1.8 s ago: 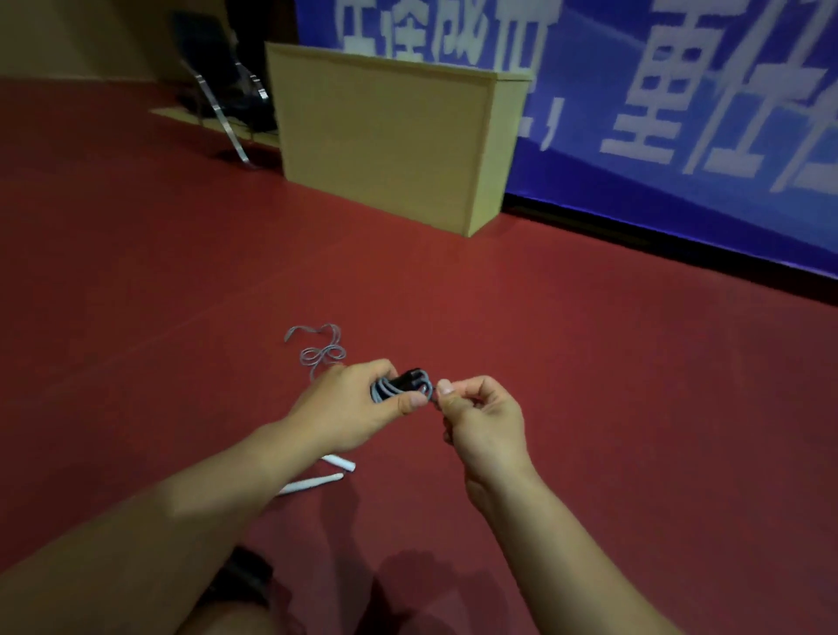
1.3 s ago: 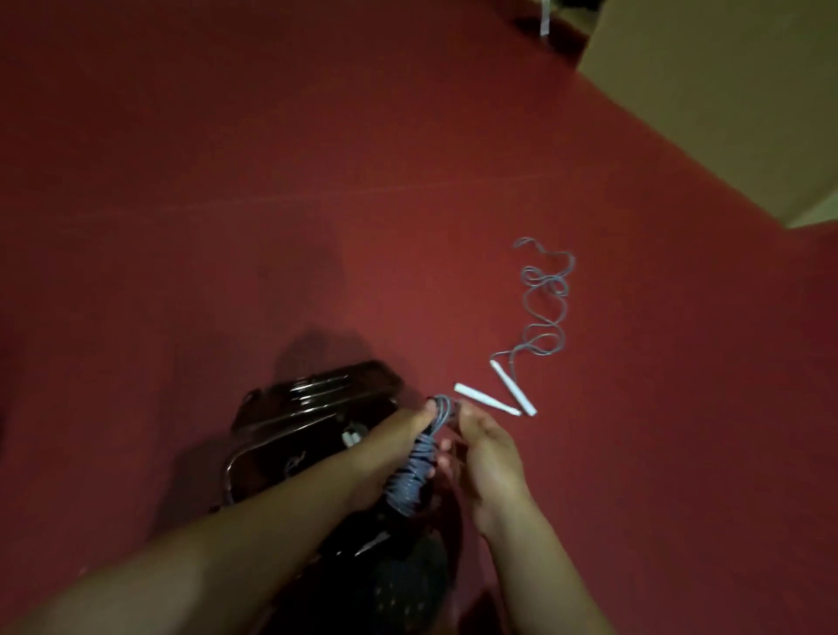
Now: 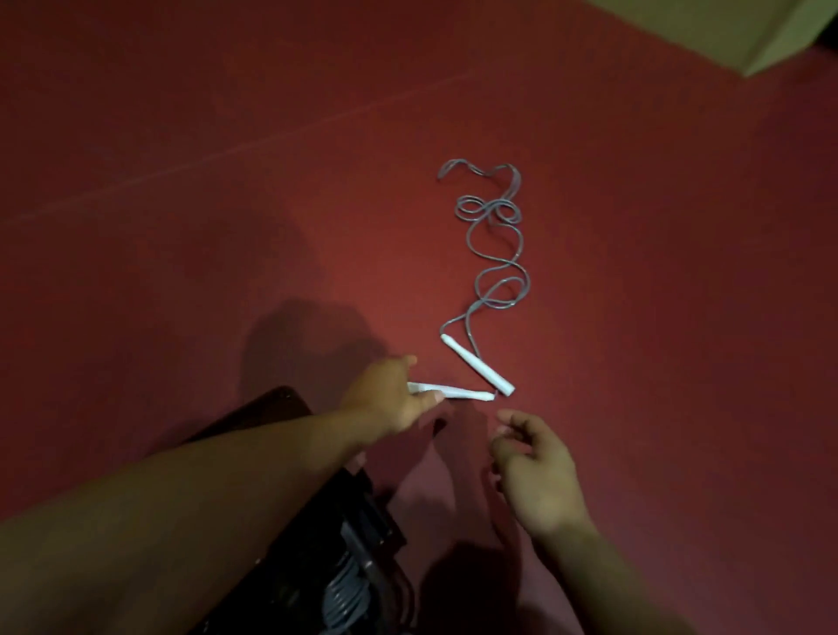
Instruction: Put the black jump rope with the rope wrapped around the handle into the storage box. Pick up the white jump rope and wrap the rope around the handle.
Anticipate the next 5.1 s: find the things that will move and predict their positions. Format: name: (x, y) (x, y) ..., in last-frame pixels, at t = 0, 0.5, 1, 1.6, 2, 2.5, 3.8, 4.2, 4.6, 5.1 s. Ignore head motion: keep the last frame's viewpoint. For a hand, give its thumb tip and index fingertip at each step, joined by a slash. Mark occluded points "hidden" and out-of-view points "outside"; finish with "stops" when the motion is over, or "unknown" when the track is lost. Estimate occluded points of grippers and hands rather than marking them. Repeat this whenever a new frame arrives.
white-handled jump rope with gray cord: (475, 359) (475, 389) (576, 404) hidden hidden hidden hidden hidden hidden hidden
left hand: (442, 394)/(413, 358) (487, 404)/(481, 362) (597, 413)/(595, 421) unknown
right hand: (495, 439)/(490, 419) (531, 438)/(527, 423) (655, 463)/(638, 470) unknown

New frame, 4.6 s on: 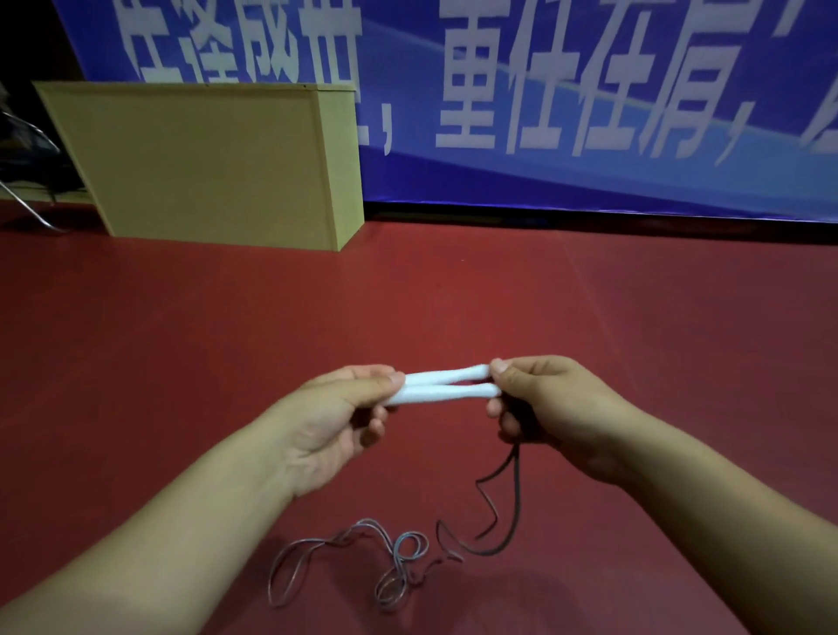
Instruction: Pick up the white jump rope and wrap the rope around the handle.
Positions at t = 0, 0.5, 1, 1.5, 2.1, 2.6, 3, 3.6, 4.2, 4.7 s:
white-handled jump rope with gray cord: (439, 386) (394, 359) (339, 335) (273, 328) (400, 407) (414, 417) (425, 428) (435, 427) (379, 373) (383, 381)
left hand: (405, 381)/(402, 372) (419, 342)/(456, 363) (353, 332)/(365, 341) (289, 327)/(289, 346) (404, 413)/(409, 423) (416, 433)/(424, 451) (427, 436)/(441, 458) (444, 449)/(445, 463) (386, 383)/(395, 385) (395, 385)/(400, 388)
right hand: (489, 364)/(476, 389) (454, 364)/(427, 378) (438, 406)/(430, 442) (490, 415)/(531, 438) (514, 331)/(510, 368) (504, 335)/(501, 371) (509, 337)/(507, 373) (504, 352)/(508, 367) (480, 396)/(474, 409) (491, 392)/(500, 416)

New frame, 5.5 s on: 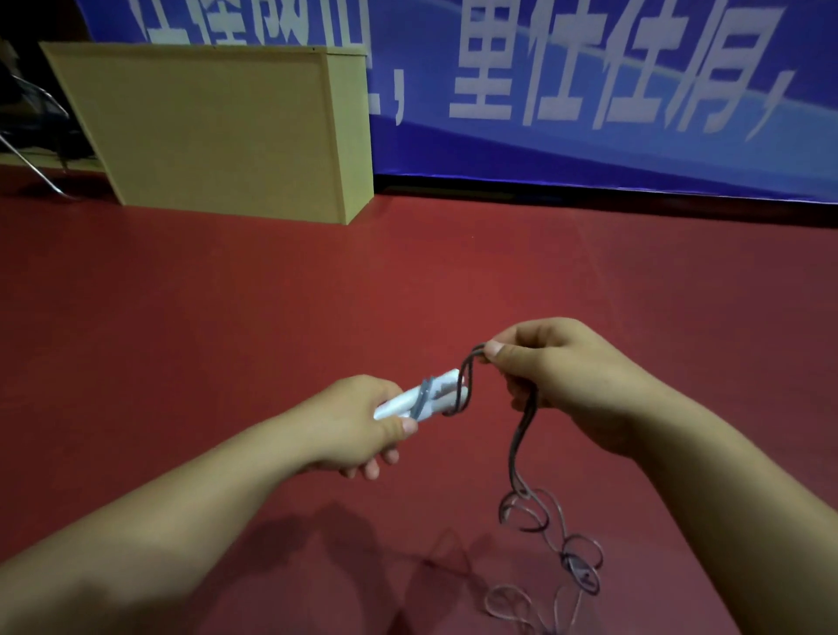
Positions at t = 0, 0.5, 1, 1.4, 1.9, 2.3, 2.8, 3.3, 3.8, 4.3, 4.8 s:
white-handled jump rope with gray cord: (419, 401) (458, 445) (417, 350) (364, 318) (359, 313) (346, 307) (333, 324) (402, 413) (442, 436) (468, 425) (368, 307)
left hand: (412, 420)/(411, 423) (444, 467)/(444, 466) (422, 365)/(423, 374) (373, 326)/(385, 333) (367, 325)/(376, 332) (354, 319)/(363, 329) (331, 344)/(338, 346) (390, 431)/(373, 436) (426, 452)/(421, 447) (455, 442)/(454, 450) (365, 322)/(372, 338)
right hand: (483, 347)/(486, 369) (487, 362)/(487, 360) (454, 368)/(467, 393) (440, 364)/(445, 380) (466, 350)/(461, 378) (452, 362)/(457, 397) (447, 376)/(465, 406) (450, 348)/(462, 374) (495, 326)/(504, 345) (490, 326)/(507, 345) (433, 373)/(439, 406)

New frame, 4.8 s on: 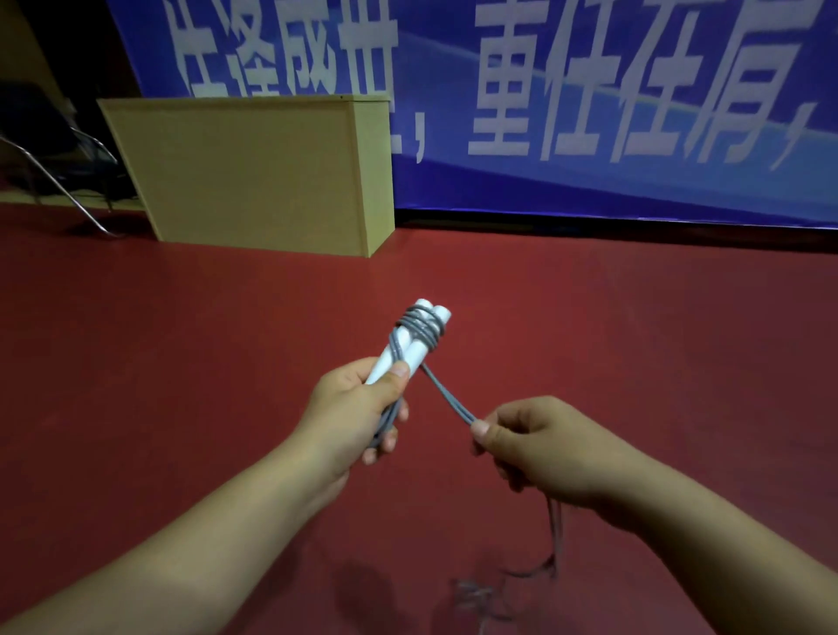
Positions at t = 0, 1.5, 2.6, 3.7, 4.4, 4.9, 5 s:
white-handled jump rope with gray cord: (405, 351) (377, 371) (504, 423) (383, 378) (441, 478) (513, 491) (505, 439)
left hand: (402, 366)/(409, 383) (371, 384)/(377, 399) (496, 448)/(493, 466) (382, 386)/(386, 398) (427, 490)/(407, 508) (500, 514)/(489, 524) (497, 470)/(487, 483)
right hand: (472, 420)/(478, 455) (497, 388)/(505, 405) (507, 426)/(525, 418) (457, 454)/(461, 474) (495, 387)/(492, 419) (519, 405)/(539, 414) (523, 417)/(543, 420)

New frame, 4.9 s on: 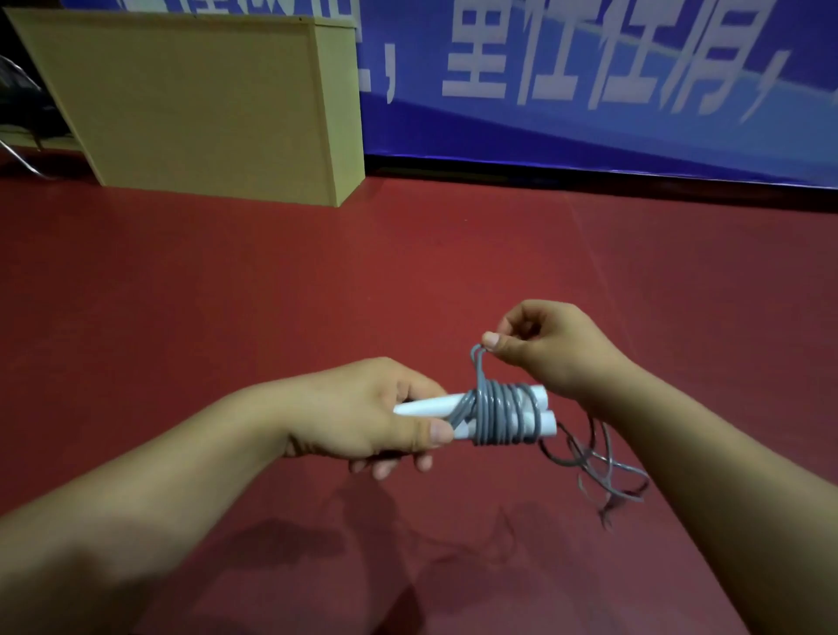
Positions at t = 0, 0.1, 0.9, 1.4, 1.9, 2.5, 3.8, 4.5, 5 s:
white-handled jump rope with gray cord: (471, 415) (464, 367) (363, 291) (320, 298) (363, 356) (457, 423) (369, 291) (345, 295) (390, 384)
left hand: (457, 433)/(447, 443) (455, 392)/(445, 405) (356, 302)/(357, 341) (317, 314)/(308, 333) (351, 370)/(332, 384) (437, 433)/(423, 436) (367, 293)/(368, 332) (336, 307)/(329, 348) (381, 389)/(364, 400)
right hand: (481, 338)/(500, 347) (484, 350)/(503, 351) (423, 359)/(438, 372) (433, 372)/(440, 395) (438, 342)/(447, 355) (483, 316)/(488, 319) (422, 337)/(429, 374) (418, 331)/(425, 355) (427, 324)/(416, 362)

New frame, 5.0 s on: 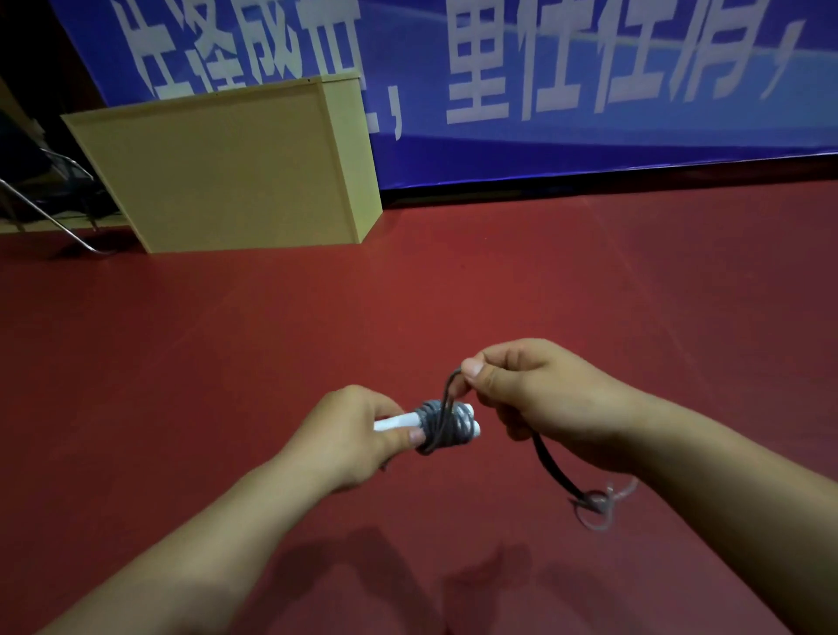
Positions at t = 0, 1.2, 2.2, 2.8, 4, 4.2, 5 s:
white-handled jump rope with gray cord: (429, 424) (432, 344) (430, 412) (514, 445) (430, 395) (444, 408) (521, 479)
left hand: (421, 429)/(405, 441) (430, 366)/(422, 388) (416, 427)/(413, 415) (474, 458)/(476, 453) (417, 405)/(403, 409) (426, 420)/(417, 429) (487, 468)/(481, 467)
right hand: (459, 361)/(452, 401) (461, 379)/(474, 423) (465, 375)/(464, 394) (494, 375)/(515, 377) (470, 391)/(491, 401) (503, 383)/(526, 393) (492, 394)/(518, 390)

